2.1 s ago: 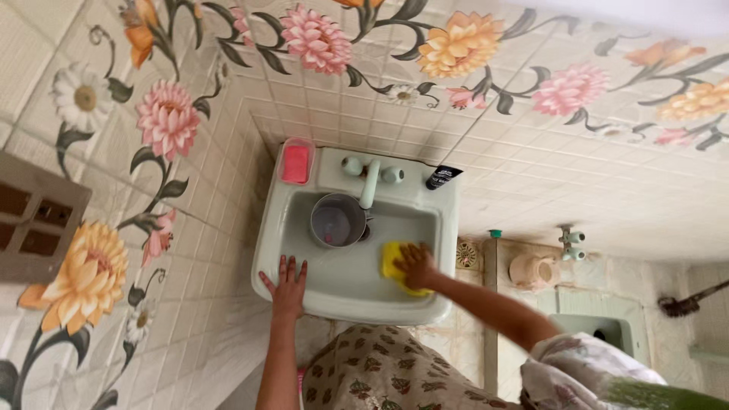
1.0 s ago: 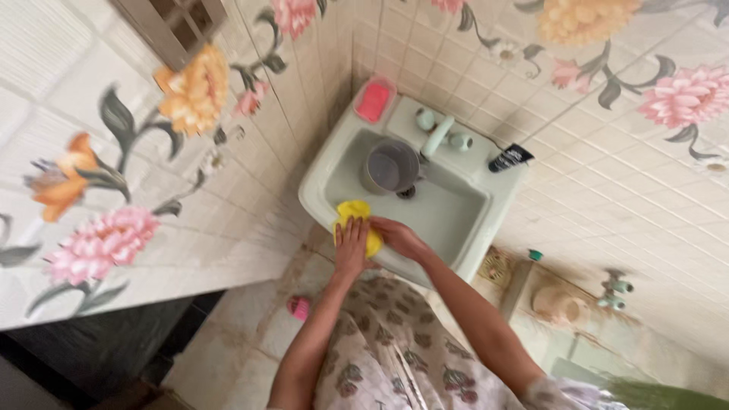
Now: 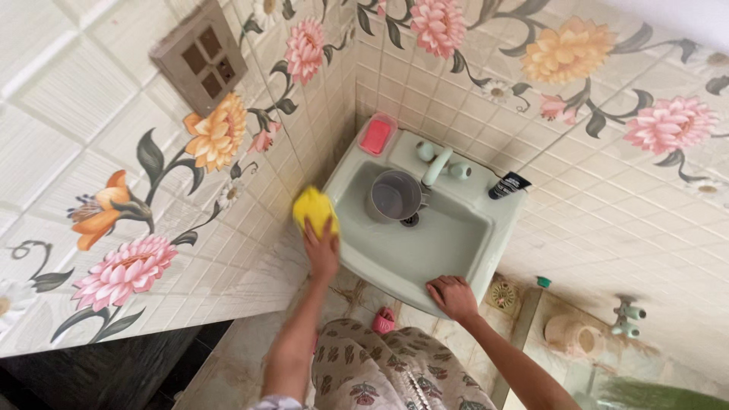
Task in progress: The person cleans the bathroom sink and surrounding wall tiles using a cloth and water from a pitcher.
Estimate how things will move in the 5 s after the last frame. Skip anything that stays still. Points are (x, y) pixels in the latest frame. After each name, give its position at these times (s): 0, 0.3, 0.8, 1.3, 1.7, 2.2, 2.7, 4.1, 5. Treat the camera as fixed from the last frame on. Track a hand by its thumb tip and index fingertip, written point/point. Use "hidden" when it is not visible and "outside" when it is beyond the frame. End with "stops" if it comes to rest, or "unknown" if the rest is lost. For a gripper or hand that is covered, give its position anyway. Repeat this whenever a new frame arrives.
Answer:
yellow cloth: (314, 213) (313, 227) (239, 214) (157, 217) outside outside (110, 157) (39, 128) outside
left hand: (337, 237)/(329, 217) (323, 257)/(325, 236) (238, 239)/(239, 217) (179, 231)/(153, 221) (22, 142)/outside (58, 121)/outside (160, 166)/(120, 137) (134, 149)/(70, 116) (104, 160)/(71, 117)
right hand: (430, 288)/(432, 287) (431, 286)/(433, 284) (428, 288)/(432, 288) (423, 288)/(428, 288) (421, 286)/(425, 286) (419, 286)/(422, 281) (420, 288)/(424, 287) (422, 277)/(428, 280) outside

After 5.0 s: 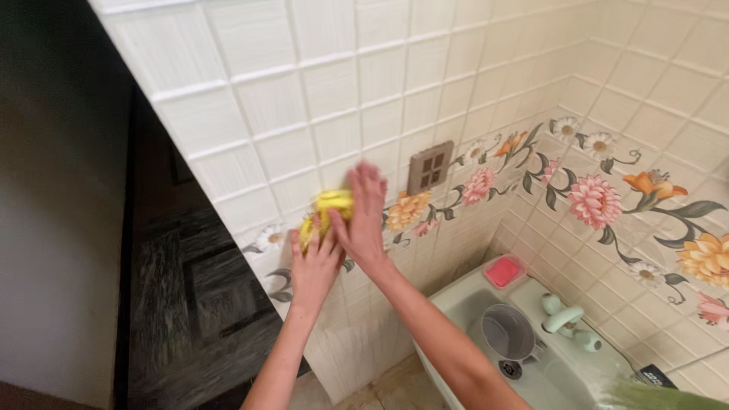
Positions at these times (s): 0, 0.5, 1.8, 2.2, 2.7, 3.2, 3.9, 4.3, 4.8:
yellow cloth: (326, 214) (323, 206) (317, 216) (289, 263) (342, 277) (322, 287) (459, 227) (463, 138) (463, 125)
left hand: (341, 254)/(343, 227) (324, 260)/(332, 240) (306, 289)/(294, 263) (302, 298)/(275, 266) (294, 305)/(290, 297) (284, 323)/(274, 306) (320, 310)/(302, 296) (321, 308)/(297, 297) (326, 305)/(301, 294)
right hand: (328, 204)/(353, 170) (361, 155)/(355, 151) (358, 152)/(358, 153) (319, 215)/(318, 207) (337, 257)/(383, 246) (297, 301)/(326, 268) (471, 211)/(491, 204) (467, 142)/(495, 123) (461, 132)/(488, 111)

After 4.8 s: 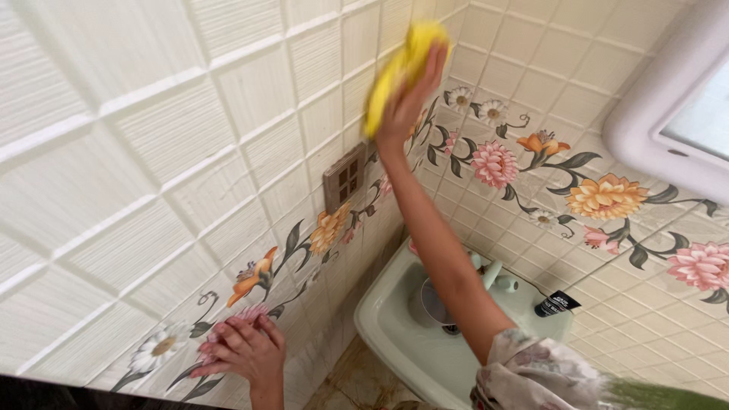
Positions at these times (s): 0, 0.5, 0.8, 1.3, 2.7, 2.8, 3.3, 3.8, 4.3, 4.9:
yellow cloth: (401, 77) (321, 293) (308, 256) (254, 348) (254, 374) (278, 340) (272, 374) (156, 217) (172, 227) (304, 390)
left hand: (263, 318)/(229, 318) (264, 335)/(237, 325) (223, 380)/(191, 372) outside/(172, 386) outside/(187, 401) outside/(190, 401) outside/(188, 398) outside outside outside
right hand: (399, 87)/(430, 58) (323, 305)/(336, 271) (291, 271)/(307, 244) (230, 376)/(232, 347) (248, 385)/(270, 343) (276, 353)/(290, 315) (276, 369)/(303, 333) (188, 262)/(157, 225) (199, 279)/(153, 262) outside/(295, 381)

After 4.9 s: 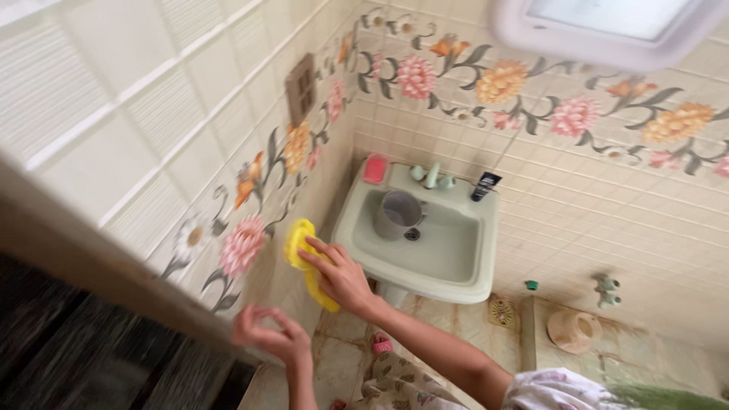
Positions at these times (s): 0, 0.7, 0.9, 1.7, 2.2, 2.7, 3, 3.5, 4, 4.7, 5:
yellow cloth: (308, 260) (398, 228) (416, 198) outside outside outside outside outside (398, 66) (386, 256) (412, 262)
left hand: (278, 303)/(254, 298) (394, 243)/(395, 238) (408, 215)/(407, 212) (393, 153)/(395, 150) (395, 152)/(400, 153) (398, 143)/(403, 143) (397, 145)/(402, 144) (390, 155)/(393, 154) (371, 177)/(368, 173) (363, 274)/(361, 242) (355, 268)/(357, 238)
right hand: (325, 276)/(299, 252) (393, 261)/(395, 219) (420, 219)/(419, 185) outside outside outside outside outside (397, 93)/(391, 69) (380, 246)/(386, 246) (407, 254)/(409, 249)

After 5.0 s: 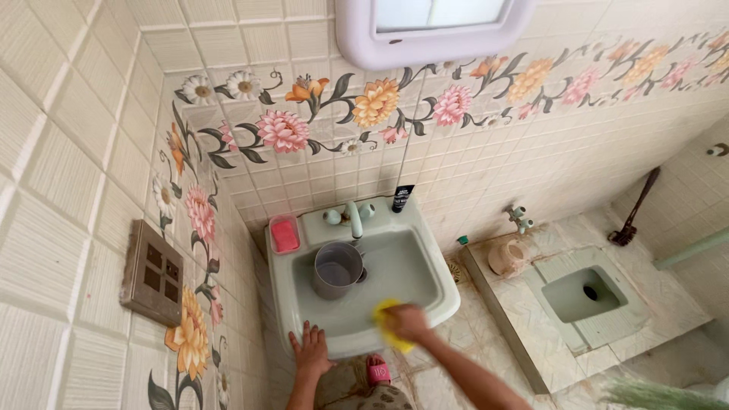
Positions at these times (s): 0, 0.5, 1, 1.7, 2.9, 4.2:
yellow cloth: (392, 323) (343, 345) (375, 322) (426, 225) (339, 269) (337, 328)
gray plastic pitcher: (338, 268) (338, 268) (338, 268) (338, 268) (306, 305) (300, 302)
left hand: (338, 365)/(321, 328) (341, 370)/(326, 330) (367, 357)/(361, 322) (383, 336)/(373, 300) (327, 336)/(327, 325) (318, 328)/(316, 324)
right hand: (382, 321)/(380, 311) (340, 339)/(342, 326) (374, 315)/(380, 311) (418, 231)/(430, 207) (337, 282)/(344, 262) (349, 347)/(332, 324)

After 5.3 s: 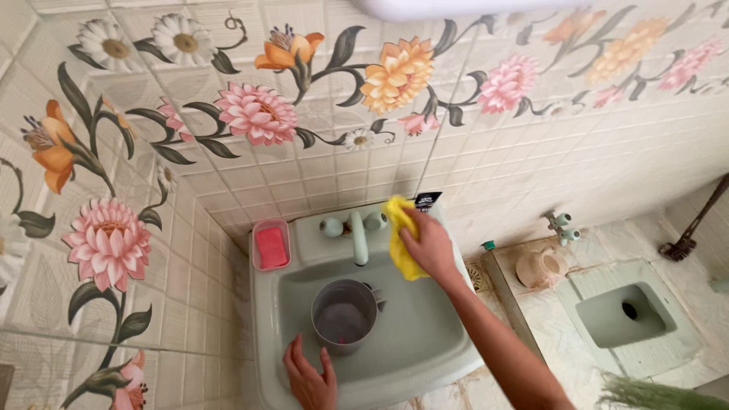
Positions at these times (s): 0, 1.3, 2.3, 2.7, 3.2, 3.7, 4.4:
yellow cloth: (402, 233) (348, 242) (396, 244) (372, 229) (393, 280) (374, 238) (369, 231)
left hand: (322, 345)/(298, 332) (316, 358)/(299, 346) (316, 363)/(300, 350) (316, 359)/(301, 348) stops
right hand: (394, 233)/(396, 211) (344, 243)/(343, 219) (393, 248)/(396, 225) (358, 213)/(368, 204) (386, 258)/(399, 240) (363, 214)/(369, 210) (351, 214)/(356, 201)

